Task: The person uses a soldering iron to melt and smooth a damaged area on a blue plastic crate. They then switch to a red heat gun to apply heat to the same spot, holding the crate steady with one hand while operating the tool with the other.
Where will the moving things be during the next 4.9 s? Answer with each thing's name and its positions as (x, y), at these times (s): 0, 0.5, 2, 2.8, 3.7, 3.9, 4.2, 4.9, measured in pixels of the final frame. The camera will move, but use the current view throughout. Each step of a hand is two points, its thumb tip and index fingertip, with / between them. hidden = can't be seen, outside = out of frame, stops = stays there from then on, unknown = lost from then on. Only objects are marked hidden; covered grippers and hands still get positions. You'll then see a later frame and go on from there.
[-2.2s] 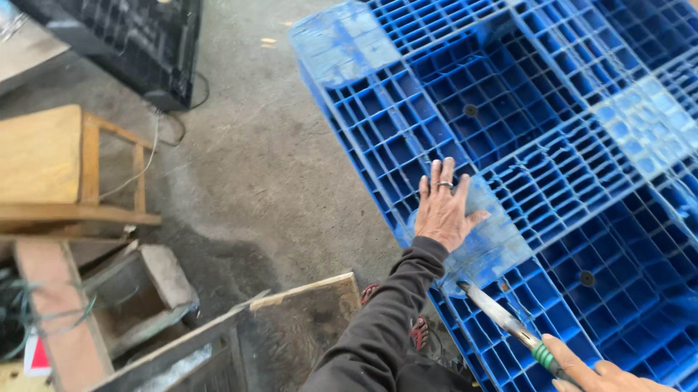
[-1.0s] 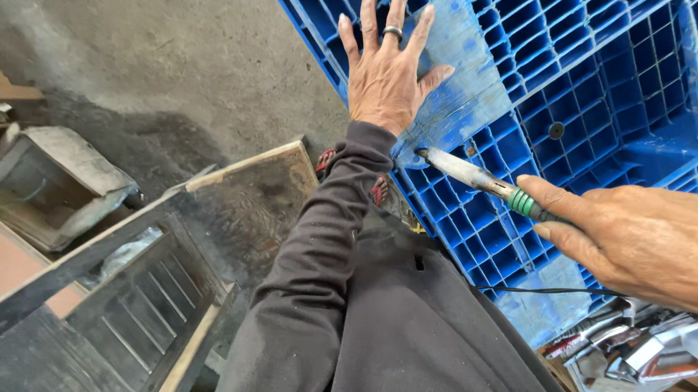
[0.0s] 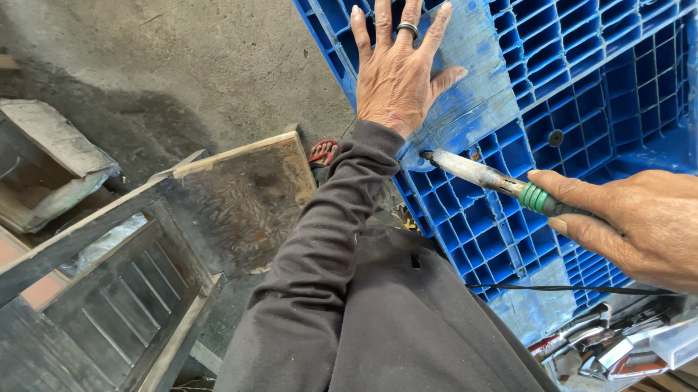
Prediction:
green-collared soldering iron: (518, 191) (518, 184) (518, 171) (489, 166) (465, 168) (472, 175) (482, 200) (494, 252)
left hand: (462, 71)/(446, 7) (459, 67)/(445, 5) (458, 63)/(444, 5) (445, 58)/(432, 2) (439, 61)/(428, 10) (441, 62)/(429, 8) (441, 68)/(429, 19) (440, 68)/(427, 22)
right hand: (559, 232)/(543, 192) (561, 224)/(541, 187) (565, 199)/(546, 168) (525, 187)/(515, 150) (489, 196)/(497, 163) (500, 204)/(500, 171) (510, 246)/(508, 195) (507, 309)/(517, 252)

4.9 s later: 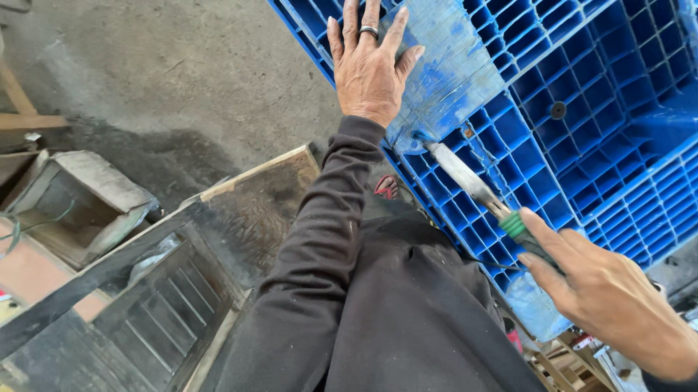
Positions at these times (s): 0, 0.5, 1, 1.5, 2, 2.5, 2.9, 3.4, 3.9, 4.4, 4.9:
green-collared soldering iron: (503, 213) (517, 221) (506, 203) (514, 167) (506, 169) (495, 217) (484, 219) (474, 223) (499, 191) (558, 265) outside
left hand: (422, 45)/(403, 5) (418, 46)/(400, 10) (417, 44)/(399, 10) (416, 47)/(398, 16) (417, 44)/(400, 12) (416, 46)/(397, 12) (414, 49)/(400, 17) (411, 55)/(397, 22) (408, 53)/(394, 22) (393, 47)/(395, 18) (566, 309)/(603, 299)
right hand: (524, 269)/(527, 211) (529, 266)/(532, 220) (526, 245)/(524, 201) (557, 204)/(544, 171) (525, 202)/(519, 160) (500, 269)/(498, 208) (488, 283)/(490, 224) (476, 289)/(482, 232) (523, 248)/(517, 209) (528, 326)/(518, 293) outside/(584, 390)

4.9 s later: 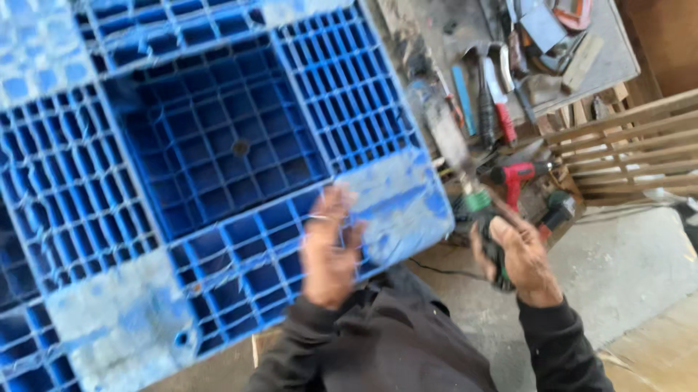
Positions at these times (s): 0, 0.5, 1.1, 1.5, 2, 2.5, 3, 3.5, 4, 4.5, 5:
green-collared soldering iron: (471, 187) outside outside outside outside outside outside outside hidden hidden hidden
long knife with brown handle: (515, 49) (515, 49) (515, 49) (515, 49) (515, 49) (515, 49) (515, 49) (505, 34) (447, 144) (202, 241) (141, 277)
left hand: (363, 223)/(352, 195) (443, 114)/(440, 88) (436, 115)/(427, 98) (435, 116)/(426, 102) (434, 114)/(427, 100) (434, 122)/(427, 107) (470, 136)/(465, 123) (468, 133)/(460, 123) (482, 142)/(474, 140) (192, 267)/(182, 248) (209, 269)/(171, 246)
right hand: (497, 221)/(486, 194) (469, 10)/outside outside (452, 7)/outside (452, 13)/outside (474, 115)/(473, 104) (535, 47)/(540, 41) (505, 45)/(505, 61) (456, 212)/(450, 190) (311, 233)/(306, 227) (312, 265)/(303, 258)

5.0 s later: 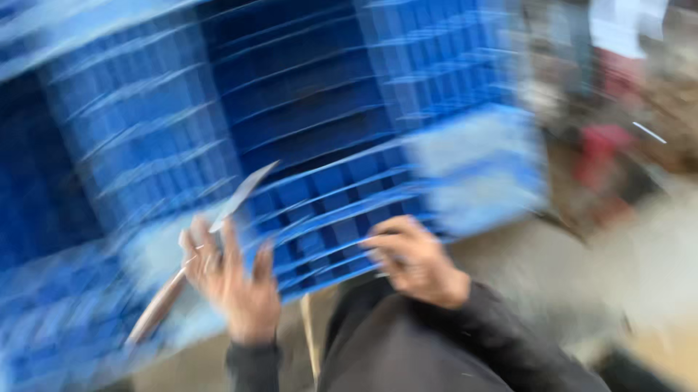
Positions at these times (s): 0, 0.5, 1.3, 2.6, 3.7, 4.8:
long knife with brown handle: (204, 246) hidden hidden (146, 251) stops
red heat gun: (603, 147) (603, 147) (563, 165) (407, 267) (384, 240) (398, 215)
left hand: (270, 247)/(233, 221) (576, 250)/(575, 216) (576, 191)/(568, 183) (390, 327)/(389, 281) (330, 300)/(316, 271) (176, 291)/(141, 299)
right hand: (376, 252)/(368, 244) (588, 210)/(583, 211) (581, 166)/(603, 161) (453, 308)/(421, 288) (381, 306)/(348, 290) (380, 294)/(347, 283)

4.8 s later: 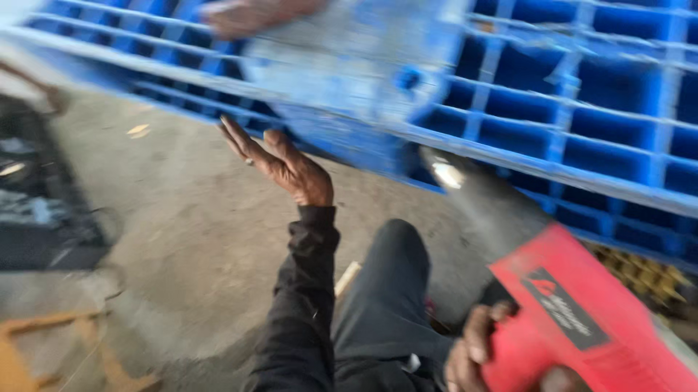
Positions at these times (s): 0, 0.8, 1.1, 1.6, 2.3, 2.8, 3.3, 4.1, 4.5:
red heat gun: (562, 305) (560, 273) (574, 282) (538, 307) (525, 305) (525, 303) (552, 291) (594, 300) (623, 309)
left hand: (267, 134)/(223, 123) (208, 57)/(171, 60) (210, 54)/(173, 63) (298, 159)/(273, 151) (479, 306)/(489, 267) (492, 299)/(500, 259) (514, 300)/(508, 254) (400, 215)/(396, 167) (490, 174)/(434, 108)
right hand: (564, 377)/(491, 313) (551, 324)/(479, 277) (577, 354)/(504, 297) outside/(478, 320) outside/(438, 338) outside/(464, 315) (548, 370)/(501, 299) (580, 374)/(524, 306) (611, 384)/(561, 316)

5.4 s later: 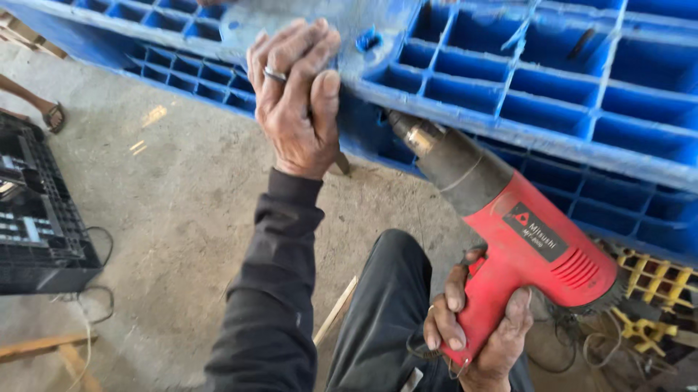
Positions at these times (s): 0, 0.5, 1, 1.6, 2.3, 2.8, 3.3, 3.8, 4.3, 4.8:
red heat gun: (523, 231) (529, 222) (527, 237) (530, 243) (536, 223) (538, 224) (547, 235) (544, 234) (527, 251) (506, 261)
left hand: (331, 68)/(333, 37) (324, 84)/(326, 34) (322, 90)/(320, 41) (323, 94)/(319, 43) (323, 89)/(311, 42) (507, 250)/(494, 202) (542, 275)/(516, 214) (539, 274)/(517, 214) (510, 296)/(514, 232) (479, 299)/(499, 240)
right hand: (535, 298)/(472, 258) (537, 286)/(475, 253) (535, 300)/(475, 262) (542, 316)/(484, 268) (557, 292)/(488, 255) (553, 293)/(488, 275) (562, 311)/(520, 266) (560, 310)/(499, 264) (530, 337)/(478, 286) (492, 352)/(461, 283)

